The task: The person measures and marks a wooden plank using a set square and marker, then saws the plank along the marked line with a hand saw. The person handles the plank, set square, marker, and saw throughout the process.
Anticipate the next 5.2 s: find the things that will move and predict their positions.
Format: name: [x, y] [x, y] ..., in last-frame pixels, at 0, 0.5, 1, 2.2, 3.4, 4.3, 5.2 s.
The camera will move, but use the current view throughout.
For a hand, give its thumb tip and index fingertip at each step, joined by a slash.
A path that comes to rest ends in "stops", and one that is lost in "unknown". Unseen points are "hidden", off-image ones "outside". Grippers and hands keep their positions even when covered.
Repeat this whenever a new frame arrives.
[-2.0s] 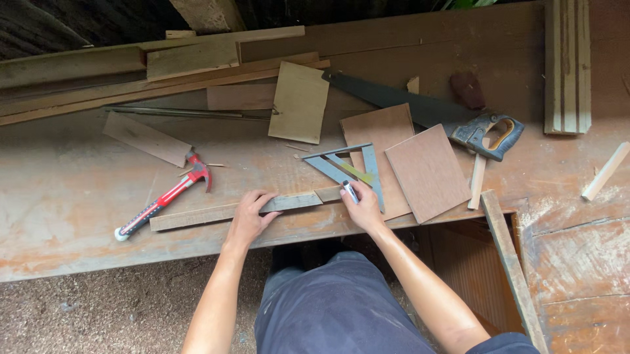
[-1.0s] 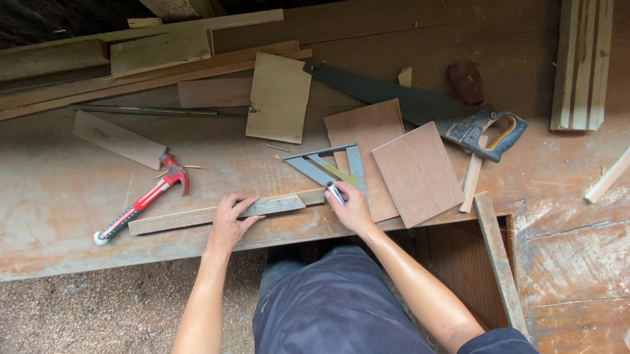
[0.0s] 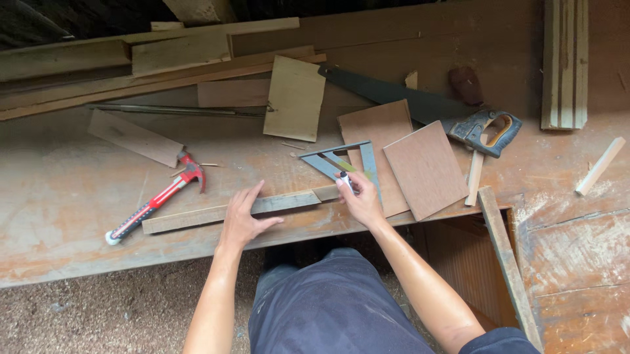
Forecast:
triangular metal set square: [348, 167] [348, 167] [348, 167] [351, 204] [211, 227] [230, 243] [239, 241]
white marker pen: [348, 184] [223, 252] [169, 263] [214, 208] stops
black marker cap: hidden [222, 275] [185, 280] [207, 230] stops
short gray metal ruler: [285, 202] [285, 202] [285, 202] [307, 232] [292, 232] [294, 229] [295, 227]
left hand: [280, 221]/[260, 182] [252, 247]/[255, 229] [229, 254]/[227, 248] [311, 200]/[311, 190] [218, 229]/[211, 224] [248, 259]/[230, 226] [259, 258]/[236, 225]
right hand: [338, 182]/[335, 176] [256, 216]/[259, 213] [256, 231]/[261, 217] [264, 237]/[268, 220] [259, 229]/[270, 229] [263, 224]/[273, 225] [264, 223]/[275, 224]

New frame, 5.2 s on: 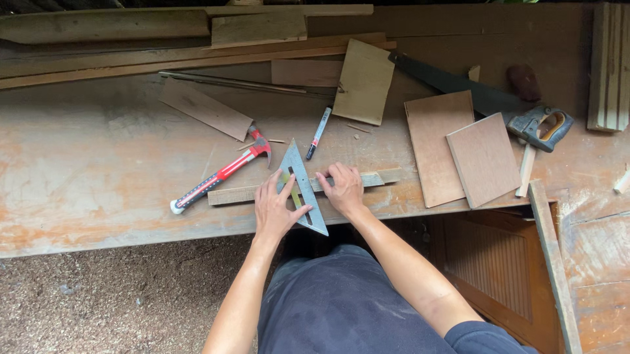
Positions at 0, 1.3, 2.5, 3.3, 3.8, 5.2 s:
left hand: [311, 210]/[292, 176] [312, 204]/[291, 174] [311, 201]/[295, 170] [305, 204]/[292, 169] stops

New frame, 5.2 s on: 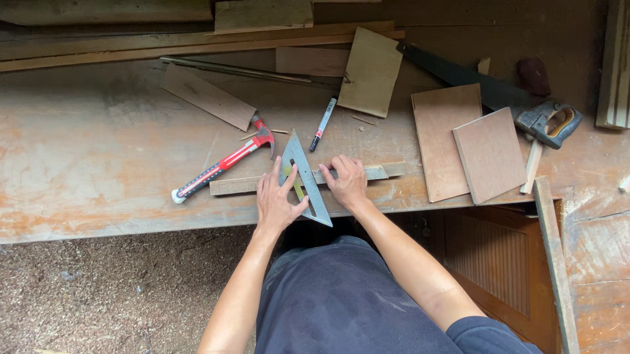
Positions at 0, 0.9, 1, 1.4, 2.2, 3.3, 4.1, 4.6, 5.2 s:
white marker pen: [323, 124] [323, 124] [323, 124] [323, 124] [334, 134] [365, 142] [348, 183] [349, 180] [332, 180]
black marker cap: [314, 145] [314, 145] [314, 145] [314, 145] hidden [358, 137] [318, 147] stops
short gray metal ruler: [350, 174] [350, 173] [350, 173] [354, 171] [396, 153] stops
right hand: [320, 168]/[331, 169] [320, 167]/[330, 169] [320, 167]/[330, 169] [322, 162]/[333, 167] [321, 155]/[318, 144] [359, 144]/[357, 142] [352, 169]/[341, 156] [341, 171]/[327, 170] [320, 176]/[322, 174]

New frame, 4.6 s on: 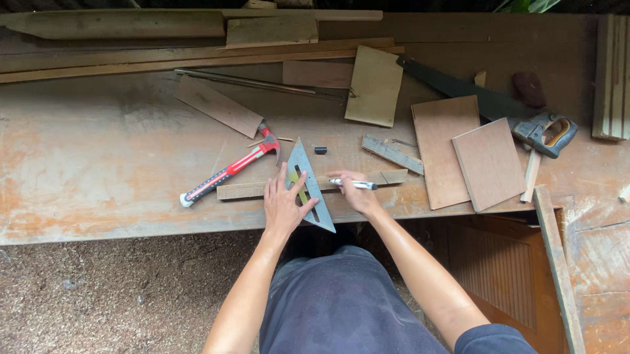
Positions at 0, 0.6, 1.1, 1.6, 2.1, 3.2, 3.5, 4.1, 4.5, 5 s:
triangular metal set square: [304, 186] [305, 185] [304, 185] [305, 184] [304, 195] [251, 143] stops
white marker pen: [353, 184] [338, 183] [350, 196] [340, 195] [386, 191] [392, 198] [394, 200] [414, 194] [405, 203] [369, 204]
black marker cap: [320, 150] [320, 150] [320, 150] [320, 150] [320, 150] [320, 150] [341, 168] [364, 165] [373, 199] [349, 206]
left hand: [318, 202]/[305, 171] [317, 202]/[305, 172] [318, 201]/[304, 171] [318, 199]/[305, 169] [306, 190]/[301, 175] [328, 173]/[323, 154] [341, 181]/[336, 178] [370, 169]/[366, 162] [374, 203]/[372, 195] [349, 213]/[347, 206]
right hand: [344, 176]/[330, 175] [325, 180]/[326, 178] [337, 189]/[339, 188] [328, 190]/[330, 188] [377, 181]/[382, 172] [387, 197]/[384, 194] [410, 191]/[389, 191] [426, 190]/[424, 192] [419, 197]/[415, 200] [376, 200]/[373, 205]

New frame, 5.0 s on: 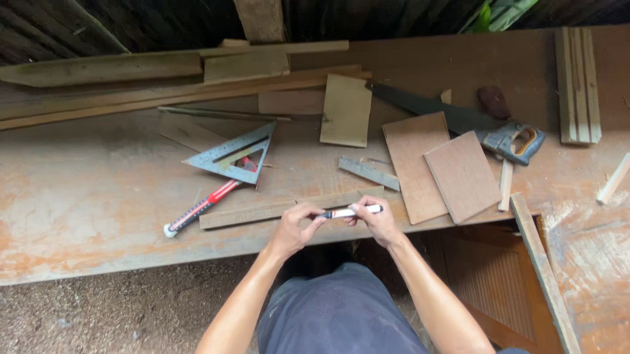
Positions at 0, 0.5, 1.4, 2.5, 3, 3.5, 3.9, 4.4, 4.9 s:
wooden plank with marked lines: [293, 207] [293, 207] [346, 199] [416, 158] [483, 191] [533, 217] [519, 191] [561, 176] [588, 244]
white marker pen: [352, 211] [303, 218] [340, 168] [340, 168] hidden hidden hidden hidden hidden
black marker cap: [327, 214] [273, 219] [336, 165] hidden hidden hidden hidden hidden hidden
hand saw: [461, 119] [461, 119] [461, 119] [551, 141] outside outside outside outside outside
long weathered wooden strip: [545, 278] [545, 278] [545, 278] [545, 278] [545, 278] [545, 278] [566, 215] [616, 182] outside
left hand: [325, 221]/[323, 215] [283, 229]/[280, 209] [362, 204]/[350, 191] [430, 163]/[418, 149] [515, 208]/[506, 191] [555, 238]/[573, 223] [545, 202]/[553, 196] [597, 203]/[589, 185] [606, 264]/[621, 256]
right hand: [355, 207]/[353, 212] [303, 212]/[301, 216] [466, 179]/[474, 167] [555, 179]/[568, 181] [613, 307]/[602, 302] outside outside outside outside

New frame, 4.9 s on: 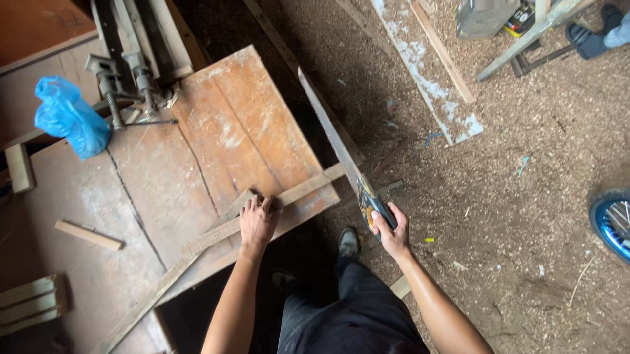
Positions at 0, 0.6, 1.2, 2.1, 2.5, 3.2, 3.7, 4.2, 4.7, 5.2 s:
wooden plank with marked lines: [268, 207] [278, 214] [282, 205] [267, 192] [269, 193] [265, 189] [265, 189] [263, 185] [263, 182] [261, 179]
hand saw: [348, 162] [345, 160] [349, 157] [340, 166] [337, 171] stops
left hand: [280, 213]/[271, 196] [302, 206]/[290, 189] [301, 199]/[291, 184] [300, 160]/[285, 163] [326, 183]/[304, 174] [324, 185]/[302, 176] [322, 180]/[302, 171] [322, 182]/[301, 171] [320, 176]/[300, 167] [278, 163]/[262, 155]
right hand: [374, 213]/[377, 217] [376, 208]/[374, 208] [380, 205]/[380, 208] [381, 216]/[382, 217] [379, 219]/[381, 221] [372, 218]/[374, 221] [385, 230]/[386, 235] [387, 231]/[392, 236] [385, 231]/[390, 229] [382, 229]/[384, 229]

